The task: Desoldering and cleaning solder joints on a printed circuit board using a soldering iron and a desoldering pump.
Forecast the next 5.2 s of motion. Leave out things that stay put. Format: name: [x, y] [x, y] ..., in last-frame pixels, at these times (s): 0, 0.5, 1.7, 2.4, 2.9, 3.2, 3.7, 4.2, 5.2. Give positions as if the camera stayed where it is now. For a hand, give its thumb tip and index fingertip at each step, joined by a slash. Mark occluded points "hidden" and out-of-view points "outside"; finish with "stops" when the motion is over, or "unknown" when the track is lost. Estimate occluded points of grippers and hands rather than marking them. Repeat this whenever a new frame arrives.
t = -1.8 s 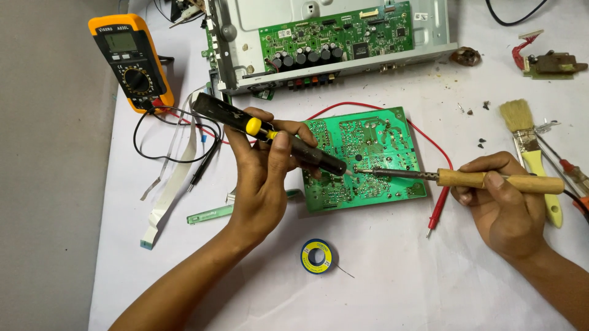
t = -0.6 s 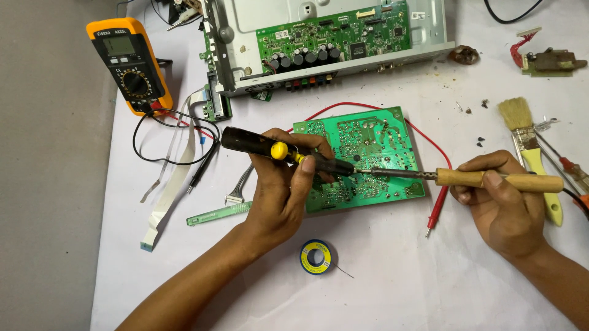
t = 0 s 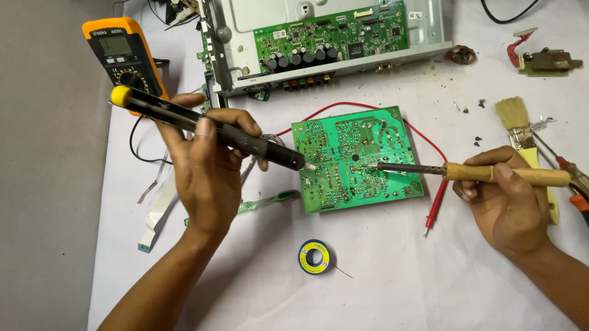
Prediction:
black and yellow desoldering pump: [214, 130] [202, 166] [199, 180] [189, 200] [182, 214] stops
blue and yellow solder wire spool: [314, 257] [314, 257] [314, 257] [314, 257] [308, 247] [277, 213] [297, 167] [307, 167] [319, 169]
left hand: [207, 122]/[202, 104] [210, 153]/[206, 123] [207, 171]/[167, 107] [237, 216]/[227, 167] [319, 259]/[319, 244] [298, 218]/[303, 212] [319, 164]/[317, 153] [322, 164]/[321, 152] [328, 168]/[332, 158]
right hand: [499, 170]/[476, 169] [497, 169]/[471, 168] [497, 167]/[474, 168] [499, 165]/[476, 166] [501, 166]/[477, 167] [500, 167]/[477, 168] [503, 168]/[477, 168] [502, 168]/[477, 168] [487, 169]/[465, 167]

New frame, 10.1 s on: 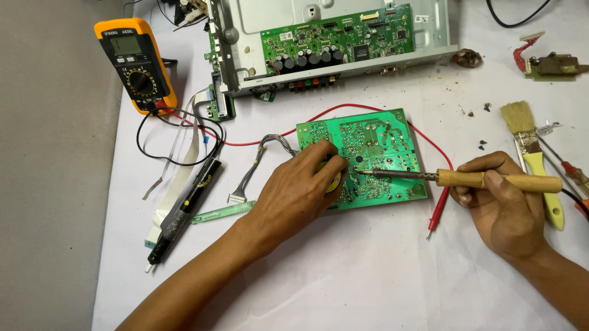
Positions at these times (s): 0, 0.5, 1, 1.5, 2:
wooden-handled soldering iron: [457, 178] [458, 178] [458, 177] [519, 152] [515, 151]
blue and yellow solder wire spool: [328, 177] [328, 178] [323, 173] [212, 164] [283, 235]
left hand: [336, 174]/[338, 170] [337, 176]/[339, 169] [333, 172]/[336, 164] [239, 162]/[235, 157] [292, 242]/[284, 239]
right hand: [489, 178]/[466, 173] [492, 177]/[467, 172] [493, 176]/[469, 172] [562, 151]/[534, 149] [560, 147]/[532, 146]

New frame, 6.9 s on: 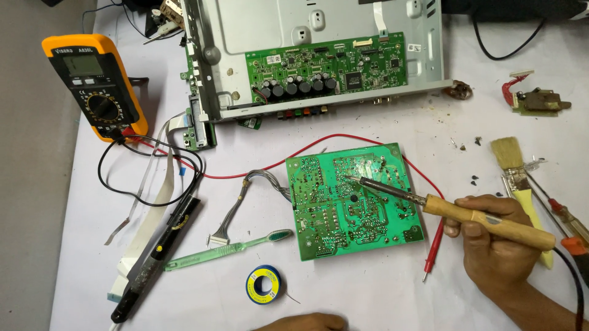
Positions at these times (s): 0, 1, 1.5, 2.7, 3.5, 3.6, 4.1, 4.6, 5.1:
wooden-handled soldering iron: [445, 209] [438, 207] [448, 198] [440, 192] [441, 200] [442, 199] [445, 200] [447, 202] [464, 193]
blue and yellow solder wire spool: [263, 284] [263, 284] [263, 284] [238, 214] [266, 203] [271, 202] [262, 209] [271, 217] [271, 220]
right hand: [469, 221]/[465, 204] [461, 217]/[455, 201] [485, 212]/[471, 195] [475, 203]/[464, 188] [474, 210]/[462, 194] [476, 208]/[465, 194] [477, 209]/[467, 195] [482, 216]/[469, 197] [503, 203]/[492, 190]

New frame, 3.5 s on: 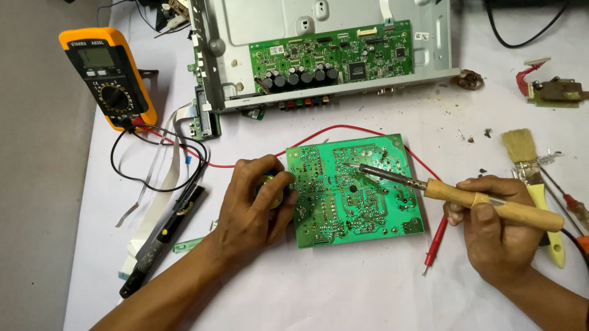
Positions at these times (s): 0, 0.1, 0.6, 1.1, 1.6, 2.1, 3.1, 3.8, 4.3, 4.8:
wooden-handled soldering iron: [447, 193] [448, 192] [451, 193] [453, 195] [471, 186] [510, 182] [527, 191] [523, 181] [518, 180] [513, 182]
blue and yellow solder wire spool: [269, 192] [273, 191] [264, 197] [273, 205] [273, 208] [274, 214] stops
left hand: [292, 189]/[290, 176] [296, 192]/[291, 175] [292, 193]/[289, 186] [297, 191]/[296, 186] [298, 192]/[297, 188] [299, 199]/[297, 195] stops
right hand: [481, 203]/[470, 188] [483, 202]/[473, 187] [484, 203]/[475, 189] [488, 209]/[477, 190] [511, 196]/[501, 184] [564, 182]/[540, 181] [577, 179]/[558, 186] [573, 168]/[556, 178] [564, 166]/[550, 177] [560, 169]/[544, 178]

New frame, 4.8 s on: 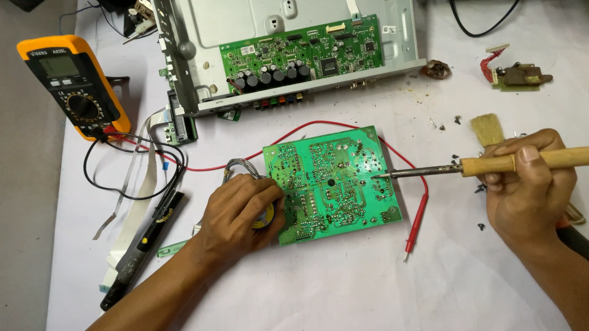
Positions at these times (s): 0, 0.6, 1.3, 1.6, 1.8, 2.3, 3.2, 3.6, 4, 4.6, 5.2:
blue and yellow solder wire spool: [260, 213] [260, 213] [260, 213] [260, 213] [260, 213] [297, 204] [335, 179] stops
left hand: [281, 195]/[280, 192] [281, 195]/[280, 193] [282, 196]/[279, 192] [282, 196]/[280, 191] [281, 195]/[280, 191] [318, 191]/[319, 184] [339, 180]/[344, 172] stops

